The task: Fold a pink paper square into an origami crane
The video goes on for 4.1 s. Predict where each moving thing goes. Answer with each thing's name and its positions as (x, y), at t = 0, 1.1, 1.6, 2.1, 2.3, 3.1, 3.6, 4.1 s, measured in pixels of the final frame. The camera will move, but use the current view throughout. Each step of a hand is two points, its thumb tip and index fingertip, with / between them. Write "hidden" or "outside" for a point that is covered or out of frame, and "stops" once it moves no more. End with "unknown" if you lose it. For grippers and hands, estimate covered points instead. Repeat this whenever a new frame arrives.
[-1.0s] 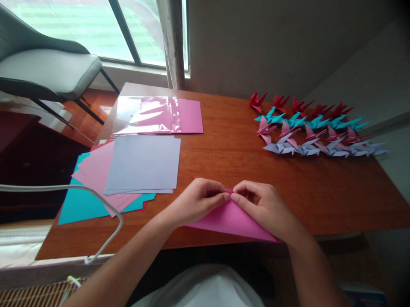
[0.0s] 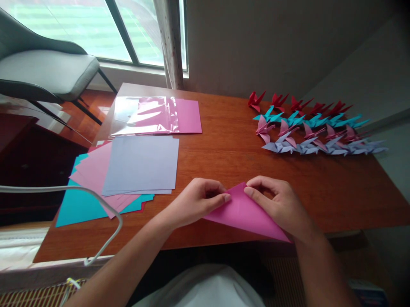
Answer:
bright pink origami paper square: (242, 211) (242, 211) (243, 213) (239, 215) (235, 204) (223, 178) stops
left hand: (233, 197)/(225, 207) (233, 197)/(228, 208) (233, 199)/(230, 203) (232, 194)/(232, 199) (228, 185)/(229, 188) (215, 166)/(215, 167) (215, 167)/(218, 164) (218, 168)/(222, 169)
right hand: (246, 189)/(244, 195) (245, 188)/(245, 194) (246, 189)/(245, 196) (242, 191)/(241, 196) (241, 184)/(238, 188) (225, 164)/(224, 165) (226, 164)/(227, 162) (227, 168)/(228, 172)

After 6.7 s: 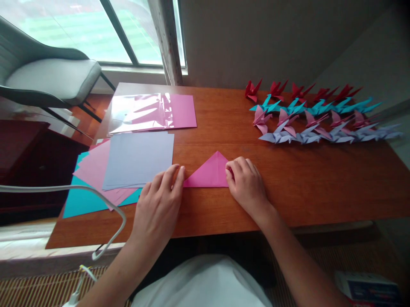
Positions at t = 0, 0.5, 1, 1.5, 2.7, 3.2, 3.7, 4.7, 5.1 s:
bright pink origami paper square: (216, 173) (215, 170) (213, 171) (214, 174) (215, 173) (215, 171) (218, 167) (233, 152) (210, 164)
left hand: (172, 191)/(183, 169) (237, 219)/(229, 184) (239, 233)/(227, 187) (213, 222)/(204, 187) (205, 217)/(200, 185) (204, 216)/(200, 186) (206, 205)/(203, 179) (195, 203)/(200, 184) (193, 202)/(191, 173)
right hand: (228, 171)/(227, 171) (228, 170)/(226, 171) (226, 172)/(226, 171) (226, 172)/(226, 172) (232, 169)/(229, 168) (231, 173)/(226, 163) (233, 173)/(228, 160) (241, 169)/(238, 167) (221, 186)/(212, 181)

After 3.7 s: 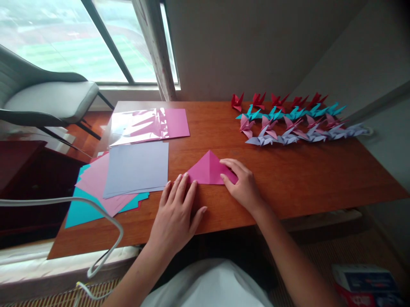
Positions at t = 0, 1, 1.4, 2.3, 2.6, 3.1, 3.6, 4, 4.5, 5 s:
bright pink origami paper square: (210, 171) (222, 156) (203, 168) (201, 165) (203, 164) (204, 164) (202, 163) (209, 176) (208, 187) (209, 185)
left hand: (202, 206)/(197, 182) (191, 205)/(195, 187) (189, 204)/(186, 177) (179, 189)/(195, 172) (180, 189)/(196, 172) (178, 184)/(194, 167) (185, 178)/(191, 179) (187, 184)/(191, 187) (192, 197)/(197, 183) (189, 193)/(195, 179)
right hand: (225, 174)/(219, 163) (230, 170)/(226, 168) (214, 187)/(205, 183) (220, 176)/(220, 158) (220, 172)/(217, 160) (220, 172)/(214, 161) (225, 172)/(218, 159) (234, 186)/(230, 167) (228, 186)/(223, 184) (229, 185)/(223, 185)

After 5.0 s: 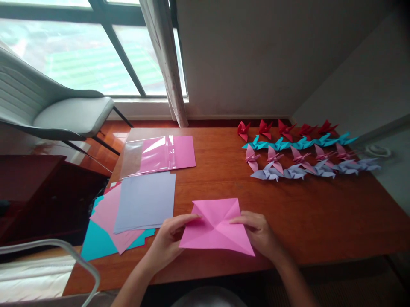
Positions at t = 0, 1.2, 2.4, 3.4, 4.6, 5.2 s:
bright pink origami paper square: (215, 227) (215, 217) (218, 215) (223, 239) (221, 219) (226, 226)
left hand: (196, 236)/(201, 220) (194, 230)/(197, 232) (208, 214)/(197, 200) (205, 217)/(201, 201) (205, 223)/(207, 218) (202, 232)/(209, 230)
right hand: (235, 227)/(229, 226) (233, 231)/(230, 233) (234, 214)/(237, 195) (244, 213)/(237, 205) (247, 225)/(240, 219) (253, 233)/(245, 229)

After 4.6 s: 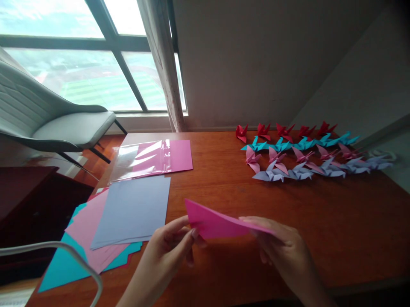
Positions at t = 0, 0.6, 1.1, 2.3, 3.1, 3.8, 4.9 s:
bright pink origami paper square: (221, 225) (226, 232) (221, 231) (229, 232) (229, 234) stops
left hand: (201, 229)/(205, 225) (197, 240)/(206, 238) (208, 243)/(203, 217) (206, 222)/(204, 224) (205, 223)/(204, 226) stops
right hand: (252, 232)/(243, 225) (261, 240)/(250, 235) (252, 247)/(243, 248) (253, 218)/(250, 218) (257, 220)/(254, 224) stops

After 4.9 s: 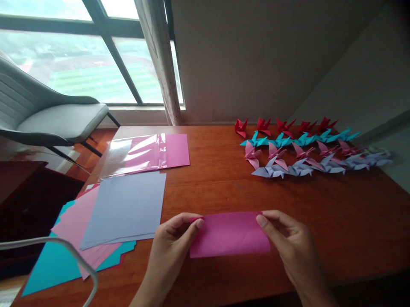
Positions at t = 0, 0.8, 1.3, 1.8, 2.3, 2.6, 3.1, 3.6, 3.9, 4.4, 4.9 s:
bright pink origami paper square: (230, 234) (221, 220) (220, 218) (219, 220) (221, 216) (225, 218) (220, 212) (215, 222) (213, 215) (213, 214) (215, 220)
left hand: (204, 220)/(203, 225) (197, 209)/(200, 213) (195, 209)/(203, 202) (210, 217)/(213, 218) (216, 231)/(219, 215) (212, 232)/(216, 213) (215, 232)/(220, 211) (167, 239)/(187, 212) (230, 263)/(222, 230) (219, 260)/(226, 231) (207, 274)/(207, 239)
right hand: (257, 216)/(255, 222) (245, 205)/(244, 211) (241, 202)/(235, 197) (225, 208)/(223, 212) (230, 224)/(223, 210) (262, 227)/(251, 210) (225, 216)/(216, 206) (228, 216)/(218, 205) stops

